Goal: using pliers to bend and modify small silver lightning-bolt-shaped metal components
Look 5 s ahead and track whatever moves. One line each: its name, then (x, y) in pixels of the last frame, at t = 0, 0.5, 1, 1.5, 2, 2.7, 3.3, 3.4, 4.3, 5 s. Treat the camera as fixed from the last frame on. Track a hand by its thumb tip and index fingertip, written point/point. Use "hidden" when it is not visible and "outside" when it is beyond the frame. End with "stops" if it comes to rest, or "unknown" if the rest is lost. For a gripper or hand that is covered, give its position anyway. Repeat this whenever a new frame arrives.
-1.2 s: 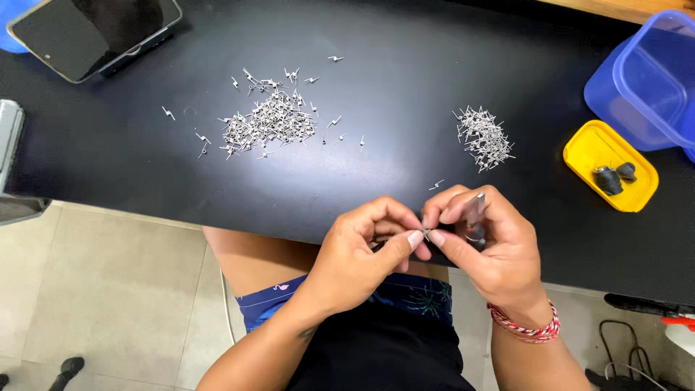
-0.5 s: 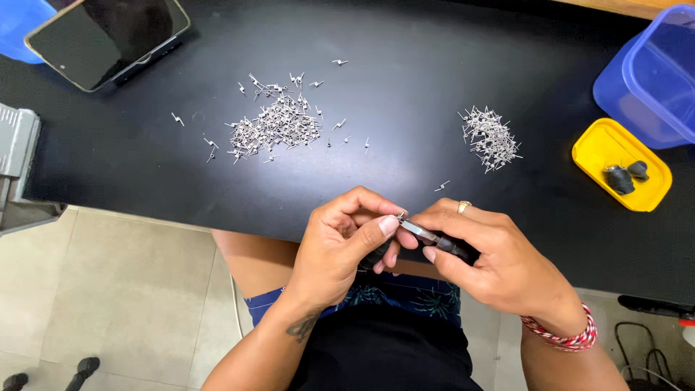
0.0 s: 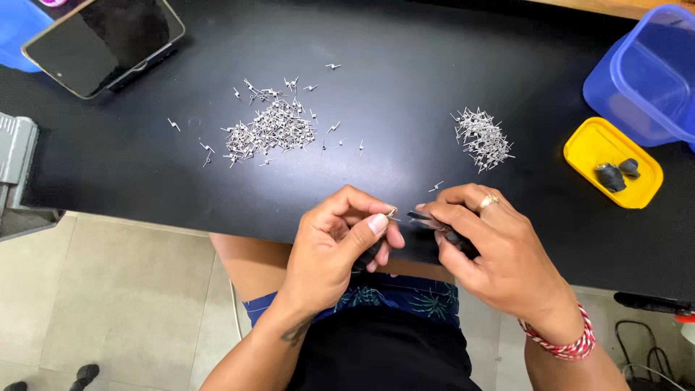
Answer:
black-handled pliers: (445, 230) (442, 240) (437, 247) (428, 260) (433, 260) (444, 196) (456, 206) (457, 207) (463, 208) (422, 231)
small silver lightning-bolt component: (392, 215) (396, 219) (391, 229) (386, 246) (384, 252) (325, 127) stops
small silver lightning-bolt component: (437, 187) (437, 187) (437, 187) (437, 187) (437, 187) (424, 206) (412, 224) (412, 225) (400, 222) (381, 211)
small black-handled holder tool with brass tip: (368, 252) (370, 259) (354, 250) (359, 265) (360, 272) (285, 219) (368, 246) (367, 246) (361, 245) (358, 254)
left hand: (384, 219)/(389, 219) (398, 236)/(409, 213) (386, 242)/(386, 235) (380, 239)/(389, 232) (379, 254)/(381, 249) (311, 201)/(295, 155) (403, 230)/(402, 230) (402, 229)/(397, 229) (390, 223)/(396, 221) (375, 221)/(379, 212)
right hand: (446, 233)/(424, 210) (439, 245)/(423, 227) (437, 256)/(415, 237) (429, 261)/(410, 251) (433, 260)/(415, 246) (454, 196)/(441, 193) (420, 217)/(437, 211) (422, 219)/(438, 214) (437, 222)/(438, 208) (421, 236)/(402, 217)

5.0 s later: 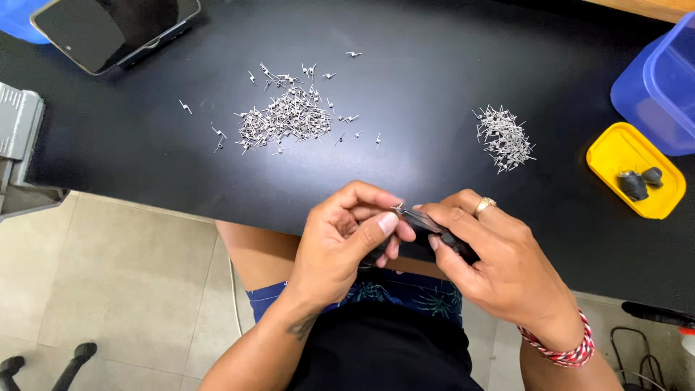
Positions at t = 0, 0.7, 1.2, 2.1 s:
black-handled pliers: (441, 231) (440, 249) (445, 249) (441, 260)
small silver lightning-bolt component: (399, 209) (397, 224) (402, 229) (394, 247)
small black-handled holder tool with brass tip: (375, 252) (365, 258) (373, 276) (361, 274)
left hand: (393, 219)/(398, 210) (389, 220)/(386, 228) (396, 244)/(380, 241) (388, 248)/(387, 248)
right hand: (439, 236)/(421, 216) (437, 255)/(415, 236) (442, 250)/(421, 232) (442, 250)/(419, 238)

